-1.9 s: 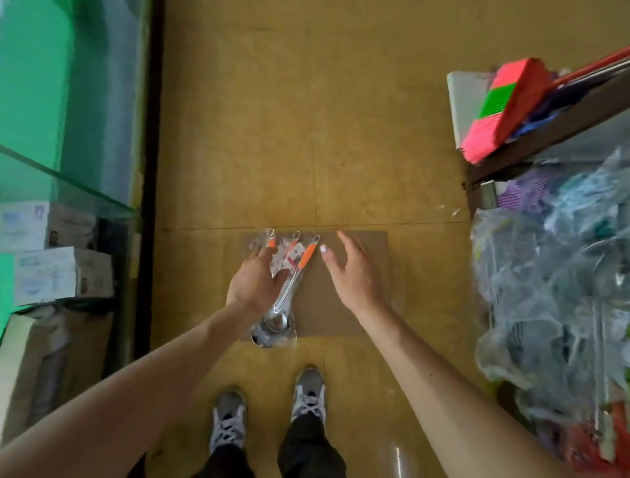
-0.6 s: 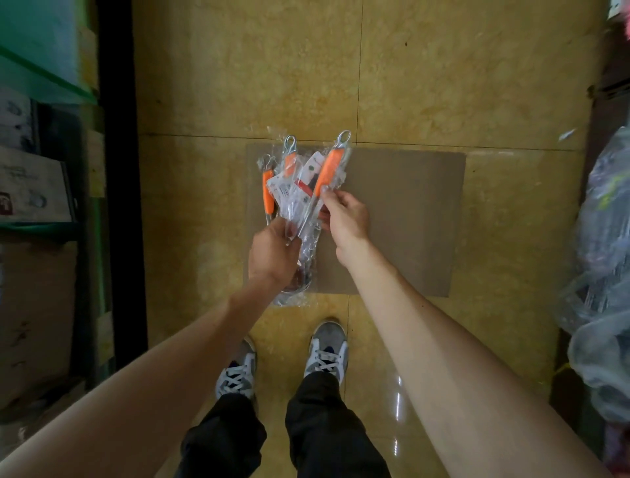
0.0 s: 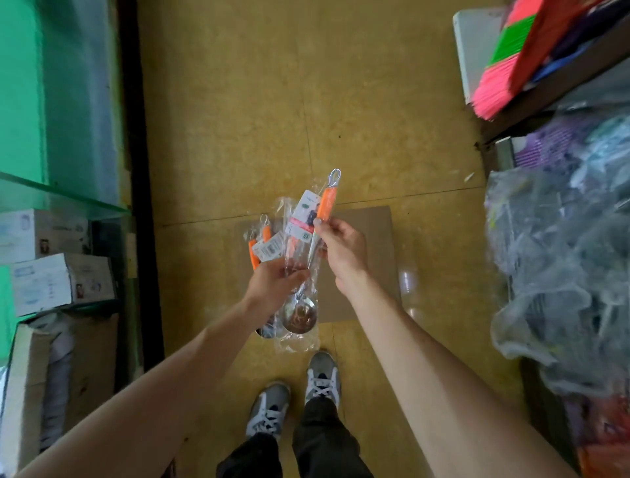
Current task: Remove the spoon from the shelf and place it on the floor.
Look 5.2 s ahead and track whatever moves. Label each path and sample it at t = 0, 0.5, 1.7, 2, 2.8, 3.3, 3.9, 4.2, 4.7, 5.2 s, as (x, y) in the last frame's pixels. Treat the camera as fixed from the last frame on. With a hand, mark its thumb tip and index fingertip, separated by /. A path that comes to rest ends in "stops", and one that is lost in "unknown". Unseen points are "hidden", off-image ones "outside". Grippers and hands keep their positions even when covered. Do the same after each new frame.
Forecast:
orange-handled steel ladle in plastic wrap: (313, 251) (450, 244) hidden hidden hidden hidden outside outside stops
left hand: (307, 273)/(307, 272) (432, 273)/(432, 272) unknown
right hand: (316, 223)/(316, 223) (490, 186)/(478, 177) unknown

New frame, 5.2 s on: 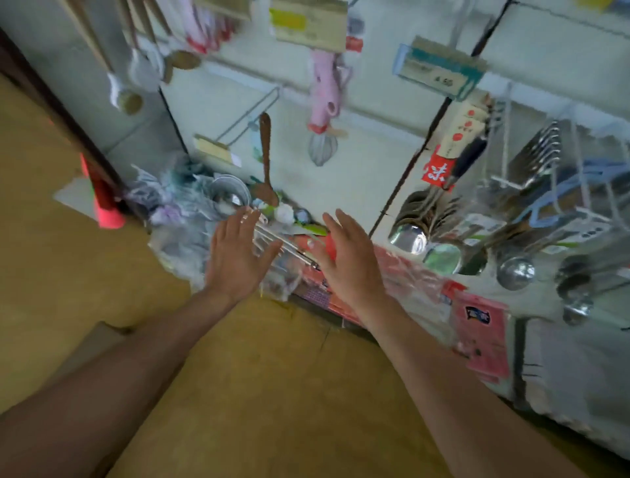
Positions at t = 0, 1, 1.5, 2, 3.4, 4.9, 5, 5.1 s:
orange-handled steel ladle in plastic wrap: hidden (29, 450) (29, 450) (29, 450) outside (452, 309) (505, 322) (559, 335)
left hand: (281, 239)/(259, 214) outside outside (30, 463)/(11, 468) outside (453, 333)/(434, 331) (506, 343)/(488, 341) (554, 354)/(540, 352)
right hand: (313, 240)/(325, 214) outside outside (11, 448)/(17, 422) outside (466, 285)/(470, 283) (528, 299)/(527, 298) (588, 312)/(593, 316)

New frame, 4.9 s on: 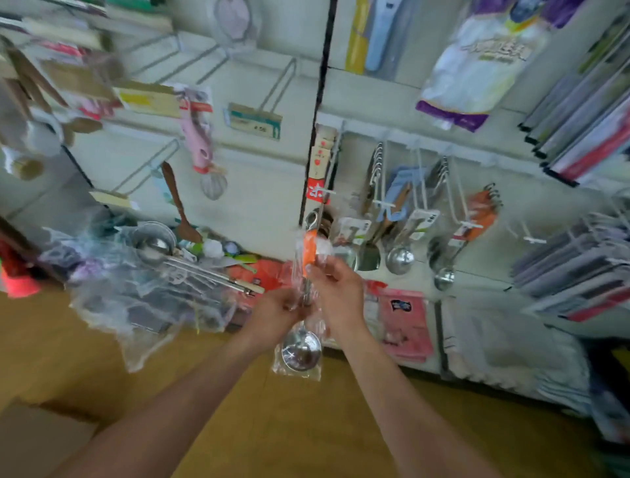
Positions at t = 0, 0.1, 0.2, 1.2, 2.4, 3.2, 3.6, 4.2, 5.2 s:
orange-handled steel ladle in plastic wrap: (306, 291) (347, 292) (384, 293) (478, 303) (467, 263) (466, 252) (466, 252) hidden hidden
left hand: (312, 309)/(301, 312) (352, 308)/(342, 311) (387, 309)/(380, 310) (473, 314)/(466, 318) (463, 274)/(464, 273) (399, 270)/(384, 253) (273, 267)/(254, 252) outside outside
right hand: (308, 269)/(309, 267) (352, 271)/(352, 270) (392, 272)/(394, 273) (489, 284)/(495, 283) (477, 241)/(483, 248) (427, 274)/(422, 276) (299, 265)/(304, 259) outside outside

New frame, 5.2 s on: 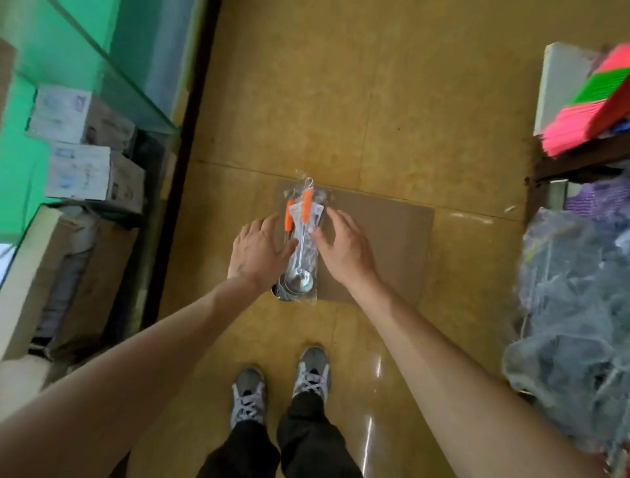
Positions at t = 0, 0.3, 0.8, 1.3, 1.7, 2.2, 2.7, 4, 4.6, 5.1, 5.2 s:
orange-handled steel ladle in plastic wrap: (303, 237) (303, 237) (304, 233) (309, 230) (343, 224) (503, 262) outside hidden hidden outside outside
left hand: (293, 237)/(275, 211) (298, 256)/(287, 244) (300, 251)/(290, 245) (303, 253)/(300, 247) (337, 255)/(332, 246) (481, 305)/(478, 288) outside unknown
right hand: (314, 228)/(329, 207) (301, 226)/(311, 214) (300, 217)/(311, 209) (307, 204)/(319, 200) (349, 187)/(357, 185) (577, 202)/(590, 209) outside unknown

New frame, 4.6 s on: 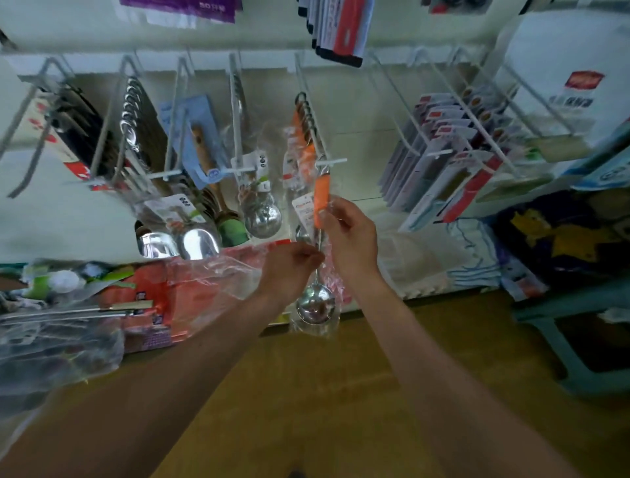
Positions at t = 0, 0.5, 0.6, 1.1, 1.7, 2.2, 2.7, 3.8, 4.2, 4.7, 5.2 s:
orange-handled steel ladle in plastic wrap: (319, 241) (309, 215) (308, 213) (307, 204) stops
left hand: (322, 254)/(327, 258) (313, 223)/(311, 225) (311, 221)/(310, 222) (258, 234)/(246, 225) outside outside unknown
right hand: (323, 213)/(322, 203) (312, 180)/(311, 180) (313, 178)/(311, 181) (296, 220)/(304, 214) outside outside unknown

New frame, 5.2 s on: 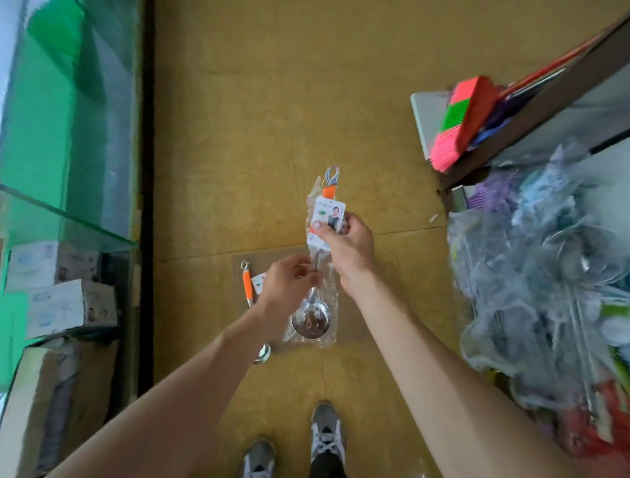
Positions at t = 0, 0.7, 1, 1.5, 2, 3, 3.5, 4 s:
orange-handled steel ladle in plastic wrap: (321, 254) outside outside hidden hidden hidden hidden hidden
left hand: (321, 276)/(319, 268) outside outside unknown
right hand: (316, 226)/(324, 220) outside unknown

